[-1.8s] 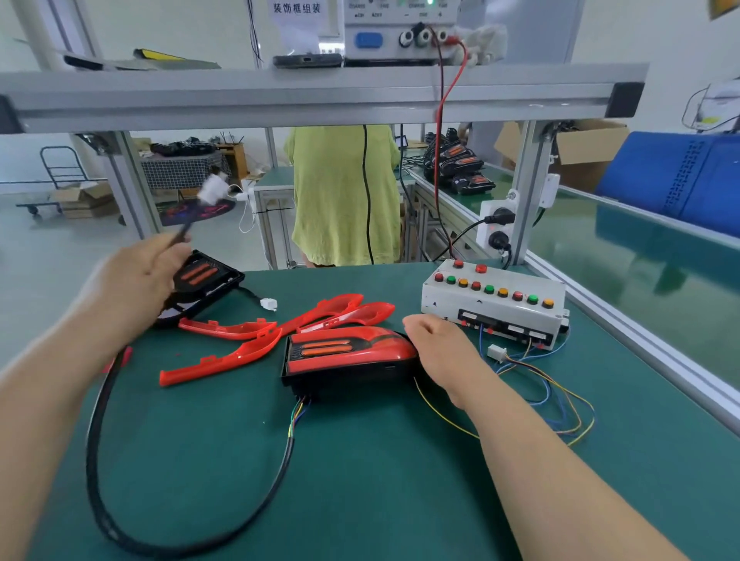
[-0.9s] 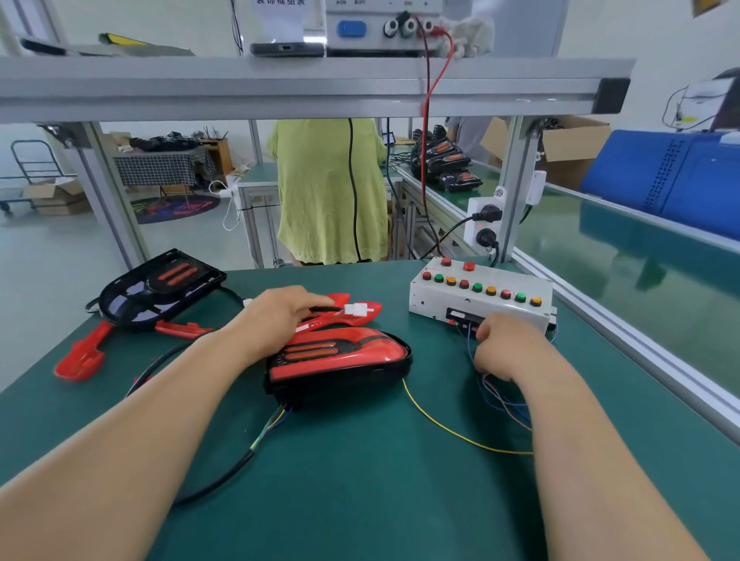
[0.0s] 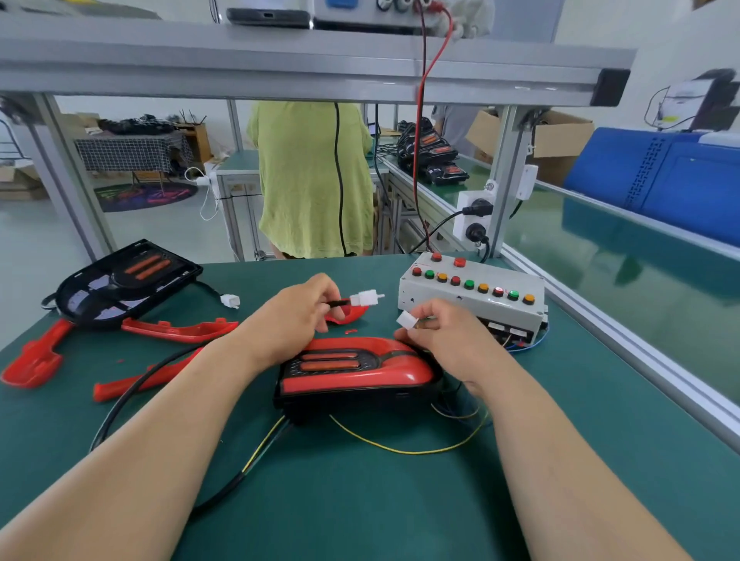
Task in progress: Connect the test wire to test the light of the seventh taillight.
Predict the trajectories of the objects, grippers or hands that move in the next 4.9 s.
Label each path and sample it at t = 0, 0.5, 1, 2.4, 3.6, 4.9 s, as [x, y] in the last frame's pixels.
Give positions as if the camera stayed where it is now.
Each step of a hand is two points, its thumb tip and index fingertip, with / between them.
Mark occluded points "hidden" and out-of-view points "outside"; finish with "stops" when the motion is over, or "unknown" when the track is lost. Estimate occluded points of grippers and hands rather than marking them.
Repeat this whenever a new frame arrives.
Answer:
red and black taillight with cable: [358, 372] [350, 388] stops
colored test wires with white connector: [408, 320] [392, 316] [383, 321] [404, 342] [407, 350] [407, 350]
left hand: [321, 305]/[341, 305] [354, 315]/[354, 319] [354, 319]/[359, 312] [314, 324]/[319, 335] [322, 313]/[316, 341] [322, 317]/[318, 340]
right hand: [406, 334]/[404, 322] [386, 316]/[391, 320] [380, 335]/[384, 318] [395, 350]/[404, 342] [386, 296]/[410, 317] [431, 296]/[446, 276]

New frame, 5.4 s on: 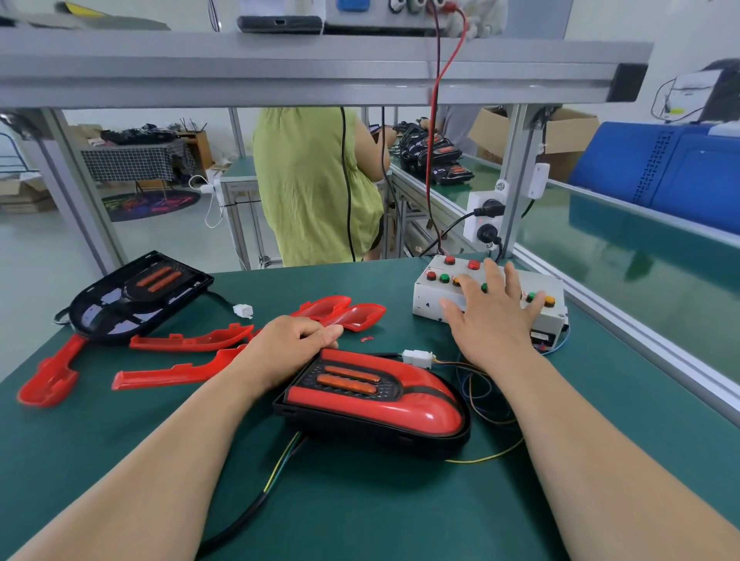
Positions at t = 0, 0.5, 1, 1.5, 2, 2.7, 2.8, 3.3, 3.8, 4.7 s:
colored test wires with white connector: [428, 360] [428, 360] [428, 360] [428, 360] [428, 360] [428, 360] [428, 360] [428, 360] [427, 360] [407, 332]
left hand: [340, 326]/[338, 346] [339, 325]/[336, 347] [337, 327]/[335, 351] [338, 327]/[337, 346] [335, 327]/[334, 351] [336, 327]/[336, 349] [336, 328]/[336, 349] [337, 326]/[338, 346] [338, 326]/[339, 346] [354, 309]/[360, 322]
right hand: [447, 296]/[461, 276] [445, 297]/[457, 274] [446, 301]/[456, 275] [446, 302]/[459, 273] [447, 301]/[456, 274] [444, 304]/[454, 274] [443, 304]/[453, 274] [439, 296]/[451, 258] [427, 344]/[428, 340] [403, 324]/[406, 331]

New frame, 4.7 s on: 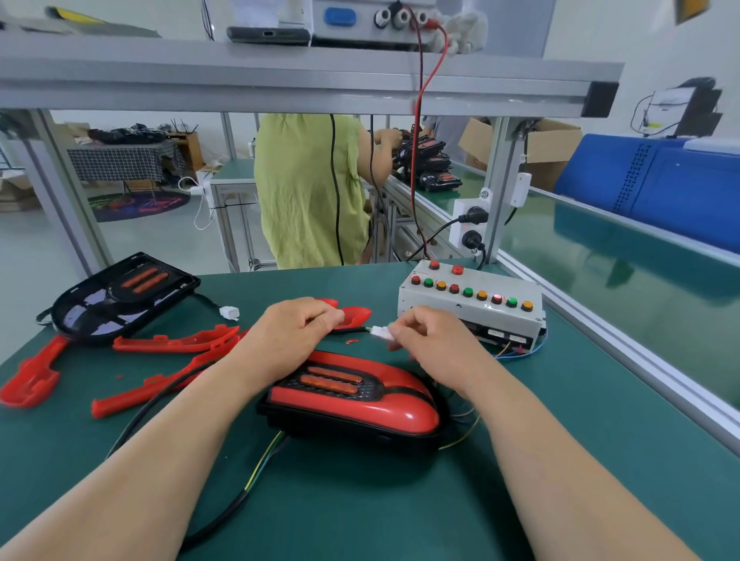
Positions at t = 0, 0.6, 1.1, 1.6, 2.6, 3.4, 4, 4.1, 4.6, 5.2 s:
red and black taillight with cable: [351, 396] [351, 396] [351, 396] [351, 396] [351, 396] [351, 396] [354, 399] [354, 400] [346, 399] [337, 313]
colored test wires with white connector: [390, 334] [377, 333] [371, 327] [372, 327] [378, 327] [415, 338] [424, 348] [423, 348] [419, 350] [494, 375]
left hand: [338, 312]/[345, 324] [358, 333]/[371, 328] [356, 332]/[365, 325] [359, 333]/[367, 323] [360, 334]/[366, 328] [325, 314]/[325, 331] [345, 341]/[304, 361] [343, 339]/[308, 375] [338, 331]/[342, 355] [291, 280]/[298, 302]
right hand: [386, 326]/[390, 333] [367, 344]/[369, 324] [362, 332]/[369, 328] [362, 336]/[363, 328] [370, 334]/[372, 330] [407, 346]/[414, 331] [410, 339]/[405, 331] [410, 337]/[405, 332] [416, 327]/[403, 334] [381, 303]/[382, 354]

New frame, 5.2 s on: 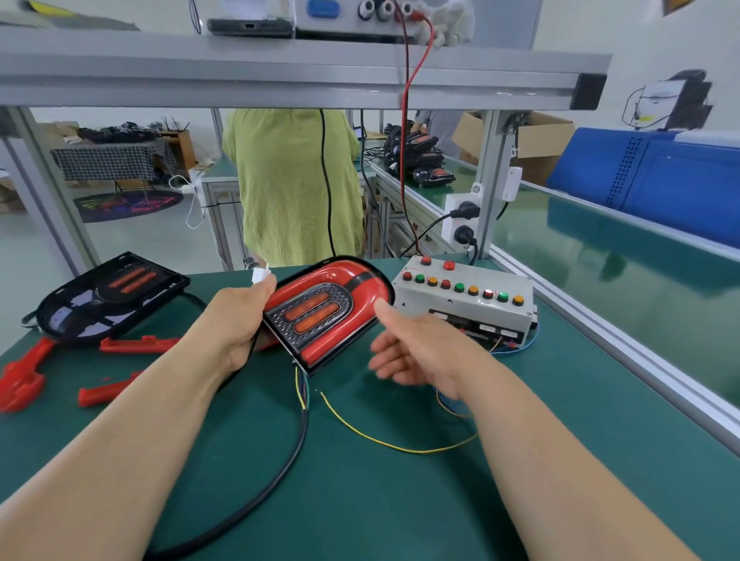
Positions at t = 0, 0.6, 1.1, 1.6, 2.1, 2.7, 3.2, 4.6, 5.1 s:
red and black taillight with cable: [327, 310] [370, 294] [367, 285] [376, 283] [367, 292] [394, 297] [387, 300] [348, 336] [328, 383]
left hand: [280, 278]/[287, 299] [317, 321]/[323, 311] [324, 371]/[338, 352] [337, 363]/[336, 336] [293, 373]/[263, 359] [329, 301]/[329, 288] [318, 289]/[321, 285] [332, 349]/[334, 342] unknown
right hand: [370, 299]/[372, 350] [389, 288]/[357, 301] [386, 282]/[351, 293] [403, 275]/[355, 296] [403, 273]/[364, 292] [407, 276]/[378, 295] [391, 290]/[358, 299] [361, 315]/[335, 314] [341, 345]/[307, 325]

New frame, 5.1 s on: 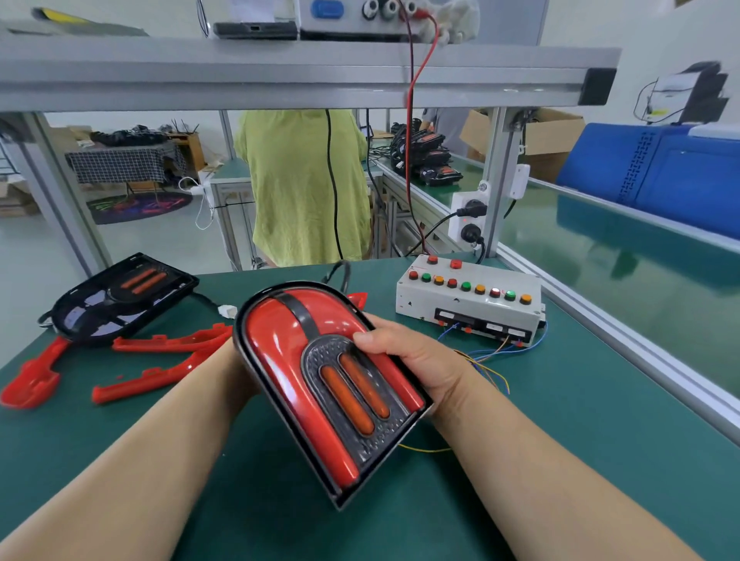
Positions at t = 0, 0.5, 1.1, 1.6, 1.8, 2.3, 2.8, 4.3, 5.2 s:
red and black taillight with cable: [333, 382] [339, 374] [358, 326] [367, 316] [362, 321] [357, 326] [376, 325] [329, 346] [328, 318]
right hand: [346, 344]/[313, 324] [348, 344]/[323, 333] [370, 315]/[353, 312] [380, 305]/[367, 304] [377, 309]/[370, 304] [375, 312]/[374, 303] [397, 313]/[398, 306] [350, 324]/[348, 303] [385, 281]/[381, 264]

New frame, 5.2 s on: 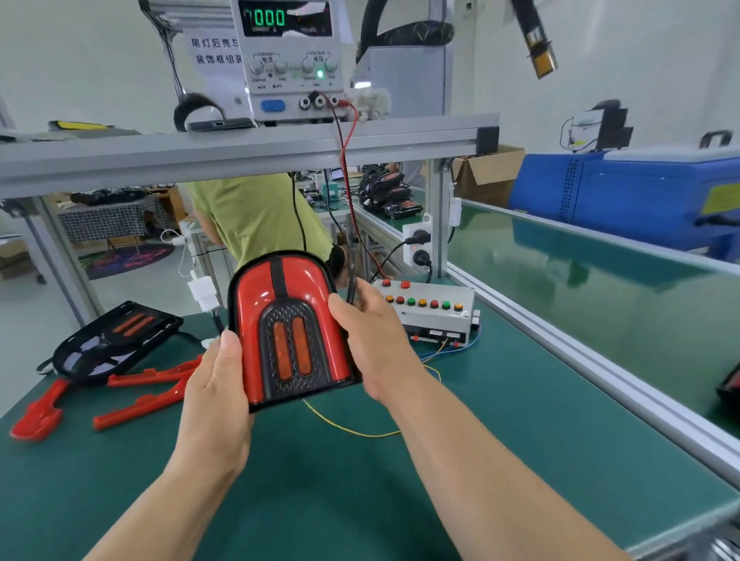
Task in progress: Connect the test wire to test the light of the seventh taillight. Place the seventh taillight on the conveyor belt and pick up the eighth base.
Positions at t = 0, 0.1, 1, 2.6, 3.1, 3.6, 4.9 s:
red and black taillight with cable: [289, 332] [304, 328] outside outside outside outside hidden
left hand: [230, 332]/[269, 342] [242, 325]/[286, 335] [630, 214]/[670, 252] [688, 329]/[682, 364] [726, 345]/[702, 376] [649, 389]/[677, 387] [275, 354]/[283, 349]
right hand: [328, 298]/[328, 287] [345, 295]/[332, 294] outside outside outside outside [333, 338]/[311, 332]

